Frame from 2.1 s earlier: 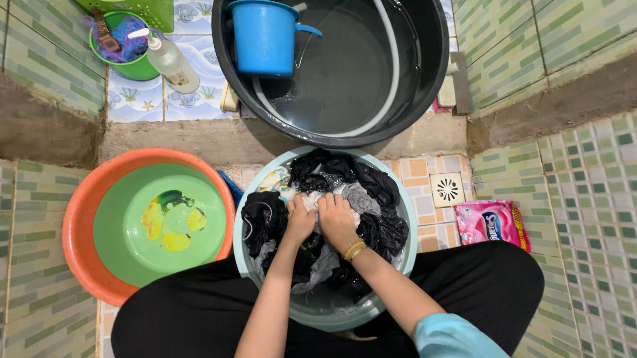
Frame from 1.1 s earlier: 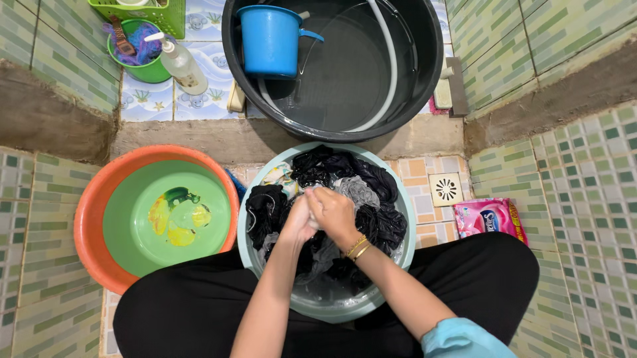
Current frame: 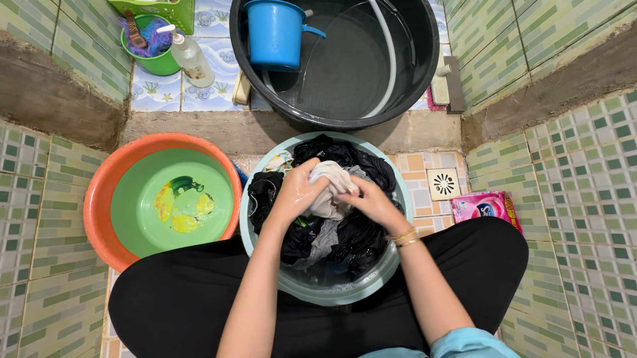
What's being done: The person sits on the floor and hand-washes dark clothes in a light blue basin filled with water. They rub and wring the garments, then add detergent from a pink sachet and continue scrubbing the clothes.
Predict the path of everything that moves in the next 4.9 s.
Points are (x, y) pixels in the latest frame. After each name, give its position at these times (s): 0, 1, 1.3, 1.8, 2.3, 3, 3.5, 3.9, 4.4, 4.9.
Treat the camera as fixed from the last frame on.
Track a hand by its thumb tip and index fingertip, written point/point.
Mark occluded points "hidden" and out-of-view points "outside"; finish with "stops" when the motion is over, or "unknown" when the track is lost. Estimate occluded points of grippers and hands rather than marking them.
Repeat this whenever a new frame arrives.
small off-white garment: (329, 189) (315, 184) (316, 191) (315, 193) (313, 197) (309, 190) (312, 190) (323, 184) (322, 214) (322, 229)
left hand: (326, 178)/(320, 177) (307, 189)/(305, 184) (312, 192)/(300, 177) (312, 174)/(315, 184) (312, 171)/(325, 176) (302, 199)/(299, 189) (301, 170)/(313, 181) (316, 159)/(327, 182) (323, 214)/(317, 216) (315, 219)/(329, 196)
right hand: (339, 198)/(338, 189) (315, 186)/(317, 174) (315, 184)/(324, 178) (300, 188)/(307, 191) (321, 166)/(327, 172) (311, 190)/(315, 181) (306, 187)/(319, 189) (332, 166)/(337, 172) (341, 206)/(345, 195) (324, 220)/(326, 215)

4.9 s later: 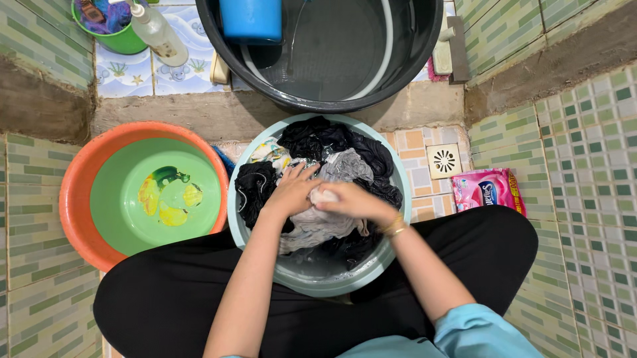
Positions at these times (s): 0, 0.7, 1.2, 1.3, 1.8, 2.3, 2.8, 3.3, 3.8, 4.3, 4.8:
small off-white garment: (318, 214) (323, 194) (310, 205) (311, 206) (312, 201) (306, 200) (307, 194) (312, 197) (310, 200) (312, 191) (309, 192)
left hand: (311, 203)/(324, 178) (304, 180)/(294, 170) (299, 190)/(295, 166) (300, 188)/(294, 167) (300, 155)/(309, 164) (293, 163)/(290, 161) (291, 164)/(296, 157) (304, 155)/(316, 160) (305, 178)/(294, 160) (289, 161)/(298, 159) (303, 157)/(310, 157)
right hand: (320, 205)/(322, 199) (338, 171)/(343, 170) (317, 183)/(318, 169) (318, 178)/(320, 168) (296, 174)/(306, 169) (306, 181)/(309, 164) (306, 168)/(308, 154) (304, 153)/(313, 161) (309, 180)/(309, 172) (299, 159)/(305, 155) (306, 158)/(312, 161)

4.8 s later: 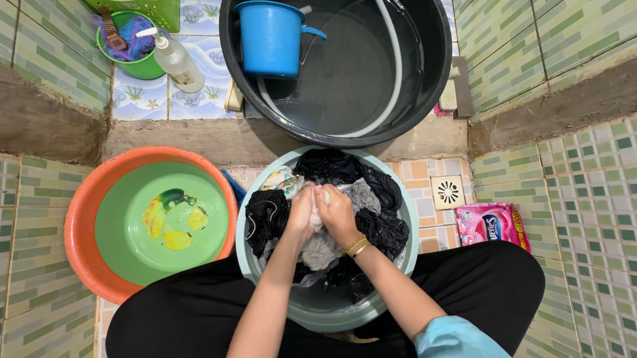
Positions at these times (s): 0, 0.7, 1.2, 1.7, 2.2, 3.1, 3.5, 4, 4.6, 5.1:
small off-white garment: (317, 224) (319, 223) (319, 222) (332, 226) (340, 228) (351, 201) (329, 208) (312, 200) (317, 200) (329, 200)
left hand: (312, 187)/(319, 187) (313, 207)/(302, 189) (313, 188)/(323, 196) (326, 189)/(334, 188) (347, 209)/(346, 201) (325, 186)/(323, 176) (303, 198)/(298, 190) (298, 203)/(297, 200) (294, 196)/(295, 191) (302, 191)/(303, 185)
right hand: (317, 191)/(322, 193) (322, 204)/(321, 197) (305, 214)/(313, 209) (348, 183)/(350, 193) (349, 211)/(355, 198) (394, 194)/(385, 182) (357, 213)/(351, 189) (321, 206)/(322, 201) (337, 187)/(332, 188) (354, 190)/(345, 181)

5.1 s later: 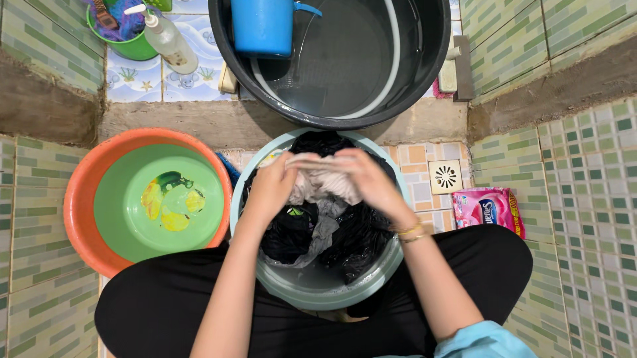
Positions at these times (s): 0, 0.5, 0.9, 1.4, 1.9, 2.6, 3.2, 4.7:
small off-white garment: (321, 179) (306, 182) (305, 179) (315, 169) (313, 198) (324, 186) (327, 184) (308, 195)
left hand: (295, 169)/(296, 163) (295, 189)/(296, 180) (296, 180)/(292, 182) (280, 166)/(288, 159) (296, 187)/(299, 180) (298, 182)/(292, 172) (288, 194)/(280, 176) (303, 172)/(316, 180)
right hand: (347, 169)/(338, 160) (315, 186)/(313, 172) (312, 181)/(309, 179) (342, 166)/(333, 163) (320, 193)/(321, 166) (350, 179)/(358, 159) (360, 172)/(363, 169) (294, 188)/(302, 185)

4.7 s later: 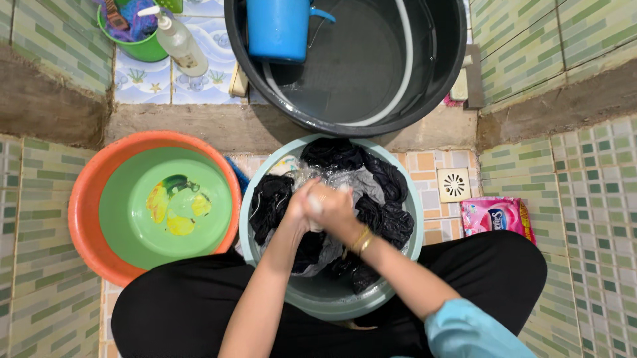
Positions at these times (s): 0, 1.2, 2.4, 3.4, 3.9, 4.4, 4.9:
small off-white garment: (317, 203) (315, 200) (309, 187) (318, 204) (352, 207) (370, 200) (361, 211)
left hand: (312, 178)/(325, 186) (306, 173)/(324, 179) (298, 175)/(304, 173) (307, 206)/(303, 187) (350, 210)/(357, 173) (343, 213)/(344, 195) (367, 222)/(370, 189)
right hand: (305, 196)/(313, 193) (303, 180)/(310, 183) (309, 178)/(310, 174) (330, 207)/(333, 195) (334, 208)/(334, 176) (389, 178)/(372, 172) (334, 237)/(338, 194)

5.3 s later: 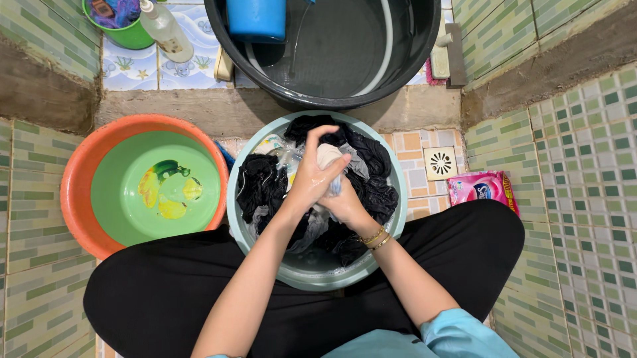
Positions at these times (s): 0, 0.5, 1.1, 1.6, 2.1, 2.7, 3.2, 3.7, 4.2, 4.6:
small off-white garment: (329, 167) (332, 171) (351, 155) (324, 154) (187, 171) (209, 187) stops
pink detergent sachet: (482, 191) (482, 191) (482, 191) (482, 191) (482, 191) (482, 191) (482, 191) (457, 201) (505, 193) (509, 186)
left hand: (347, 159)/(335, 138) (347, 160)/(338, 149) (363, 197)/(362, 182) (330, 193)/(308, 148) (202, 188)/(179, 169) (349, 145)/(353, 135) (414, 172)/(417, 173) (425, 185)/(424, 188) (449, 179)/(452, 154) (428, 164)/(426, 156)
right hand: (311, 195)/(318, 174) (317, 192)/(321, 189) (334, 167)/(341, 155) (328, 156)/(328, 154) (260, 174)/(249, 184) (378, 155)/(367, 147) (440, 212)/(430, 206) (438, 221)/(437, 221) (489, 216)/(483, 211) (488, 203)/(478, 196)

